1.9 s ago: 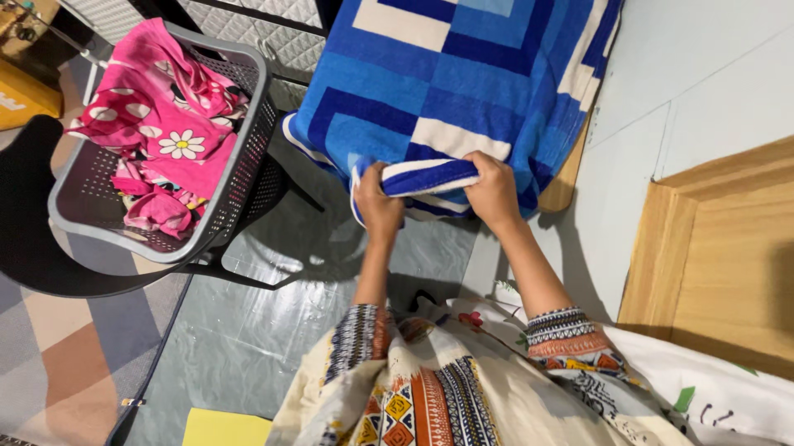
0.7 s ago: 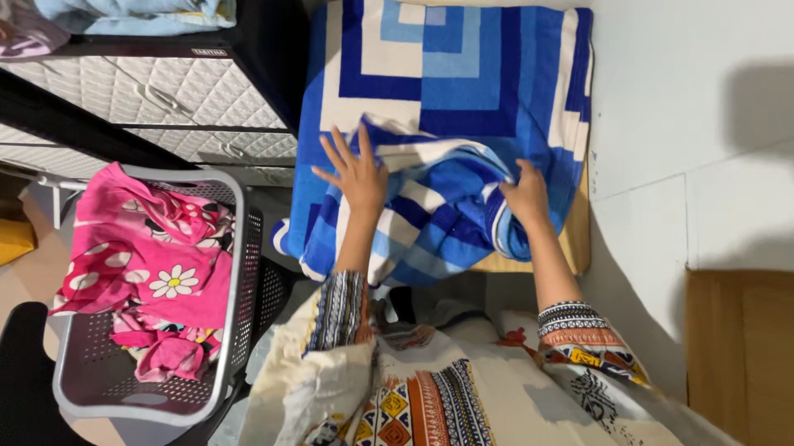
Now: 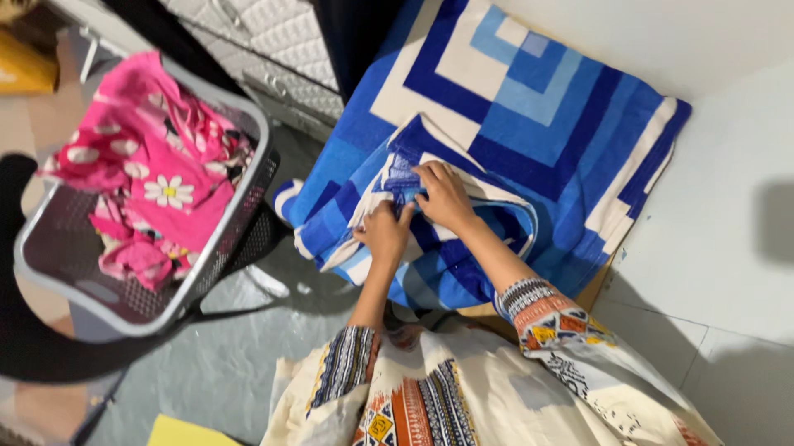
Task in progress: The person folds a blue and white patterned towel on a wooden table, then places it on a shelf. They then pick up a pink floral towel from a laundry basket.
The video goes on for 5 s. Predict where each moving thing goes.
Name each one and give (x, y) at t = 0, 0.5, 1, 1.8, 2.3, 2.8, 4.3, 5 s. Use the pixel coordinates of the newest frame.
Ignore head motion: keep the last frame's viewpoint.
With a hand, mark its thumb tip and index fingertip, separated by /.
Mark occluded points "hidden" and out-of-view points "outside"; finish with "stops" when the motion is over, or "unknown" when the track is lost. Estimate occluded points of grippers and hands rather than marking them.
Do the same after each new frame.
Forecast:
blue and white patterned towel: (478, 161) (464, 176) (459, 184) (456, 194) (448, 195) (461, 195) stops
left hand: (410, 207)/(391, 204) (392, 200)/(388, 201) (391, 220)/(389, 216) (383, 226)/(384, 221) (384, 217)/(386, 216) (389, 238)/(379, 213) (355, 259)/(352, 244) (342, 261)/(334, 241)
right hand: (420, 192)/(417, 172) (421, 190)/(423, 184) (413, 209)/(406, 201) (386, 224)/(384, 208) (396, 224)/(393, 211) (477, 207)/(467, 193) (534, 204)/(535, 191) (519, 206)/(525, 192)

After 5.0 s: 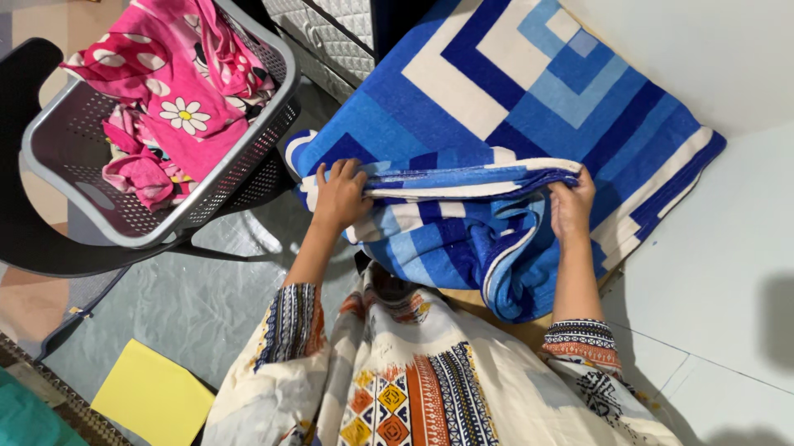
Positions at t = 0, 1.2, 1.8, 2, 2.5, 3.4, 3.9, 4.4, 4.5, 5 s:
blue and white patterned towel: (496, 155) (498, 136) (510, 148) (518, 158) (508, 181) (500, 201) (493, 213) (491, 206) (486, 201) (473, 206)
left hand: (366, 200)/(363, 179) (316, 137)/(310, 124) (430, 189)/(434, 171) (465, 218)/(471, 197) (409, 229)/(407, 218) (291, 183)/(291, 161) (317, 199)/(315, 186) (342, 181)/(341, 172) (350, 199)/(354, 186) (295, 175)/(280, 162)
right hand: (549, 179)/(558, 165) (601, 210)/(623, 211) (505, 230)/(544, 201) (468, 223)/(486, 196) (523, 225)/(533, 215) (608, 291)/(617, 286) (585, 364)/(586, 364) (612, 326)/(625, 326) (560, 312)/(577, 301) (598, 345)/(615, 335)

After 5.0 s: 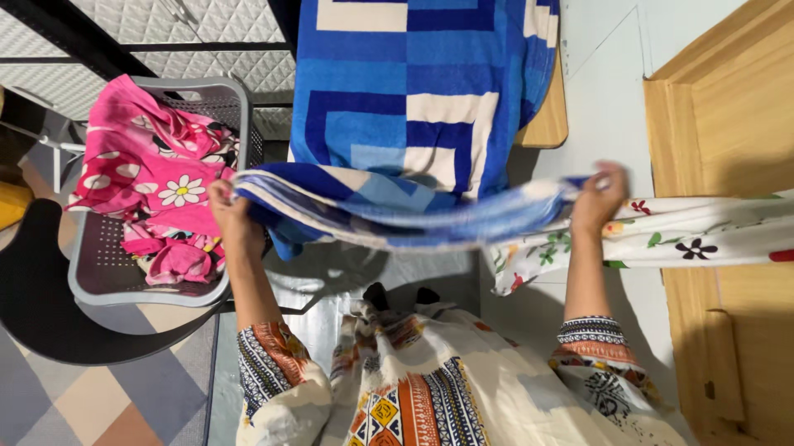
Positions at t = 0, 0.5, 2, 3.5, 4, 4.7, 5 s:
blue and white patterned towel: (409, 130) (402, 118) (427, 77) outside outside outside outside
left hand: (254, 195)/(234, 192) (229, 181)/(213, 164) (285, 121)/(280, 102) outside outside outside outside
right hand: (589, 181)/(596, 163) (508, 190)/(506, 188) (618, 124)/(639, 108) outside outside outside outside

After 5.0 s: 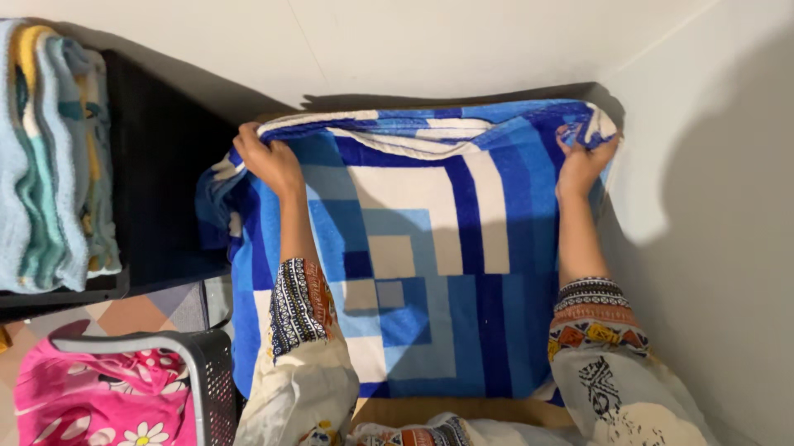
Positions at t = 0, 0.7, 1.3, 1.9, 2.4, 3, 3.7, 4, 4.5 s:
blue and white patterned towel: (416, 254) (408, 262) (407, 267) (394, 323) (389, 331) (392, 336) (397, 332) (386, 336) (397, 349)
left hand: (272, 145)/(261, 129) (371, 228)/(353, 201) (377, 336)/(351, 310) (348, 402)/(328, 379) (439, 437)/(446, 433) (422, 429)/(420, 424) (407, 433)/(405, 421) (359, 420)/(364, 402) outside/(245, 434)
right hand: (575, 132)/(604, 120) (479, 208)/(479, 194) (461, 323)/(479, 300) (520, 399)/(528, 389) (532, 422)/(531, 405) (545, 433)/(557, 431) (483, 433)/(464, 437) (514, 426)/(502, 414) (526, 414)/(512, 405)

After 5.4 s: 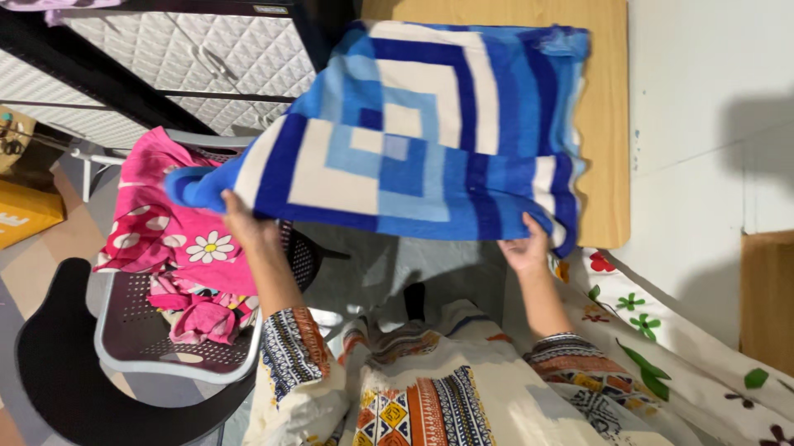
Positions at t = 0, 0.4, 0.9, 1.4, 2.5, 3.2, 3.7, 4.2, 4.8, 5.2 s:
blue and white patterned towel: (416, 139) (430, 137) (435, 134) (429, 129) (475, 131) (498, 91) (510, 80) (527, 66) (516, 82) (529, 77)
left hand: (226, 196)/(238, 184) (322, 220)/(318, 219) (434, 209)/(434, 204) (428, 222)/(408, 216) (552, 115)/(551, 102) (621, 11)/(608, 14) (605, 6)/(604, 4) outside outside (609, 16)/outside
right hand: (529, 212)/(521, 209) (530, 215)/(515, 212) (538, 209)/(524, 209) (560, 221)/(569, 206) (616, 93)/(612, 90) (632, 8)/(635, 4) outside (631, 5)/(638, 4) (632, 24)/(640, 7) (661, 3)/outside

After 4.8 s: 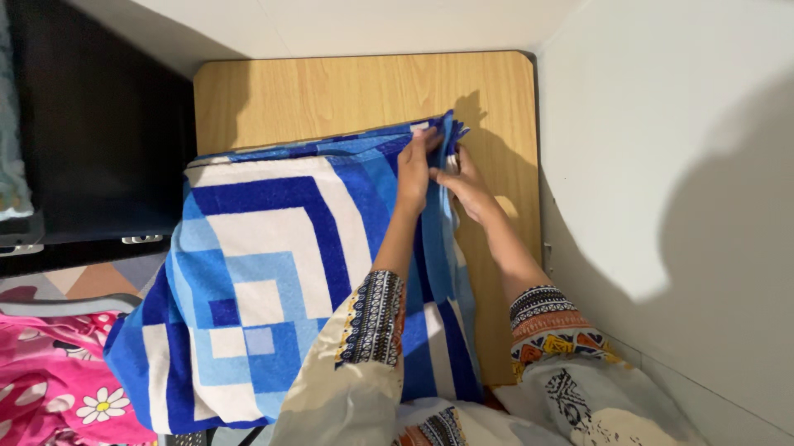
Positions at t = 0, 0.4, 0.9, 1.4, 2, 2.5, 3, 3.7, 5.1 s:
blue and white patterned towel: (313, 282) (317, 287) (319, 288) (317, 288) (330, 276) (330, 283) (325, 296) (318, 315) (311, 340)
left hand: (421, 134)/(433, 133) (402, 177)/(390, 127) (348, 184)/(348, 165) (312, 160)/(307, 154) (431, 238)/(426, 212) (433, 251)/(432, 221) (434, 279)/(433, 247) (456, 414)/(441, 369) (305, 425)/(303, 404)
right hand: (435, 170)/(441, 145) (453, 154)/(451, 142) (464, 158)/(465, 143) (441, 137)/(446, 133) (458, 191)/(462, 194) (453, 248)/(457, 242) (463, 259)/(466, 262) (455, 346)/(452, 330) (451, 359)/(444, 348)

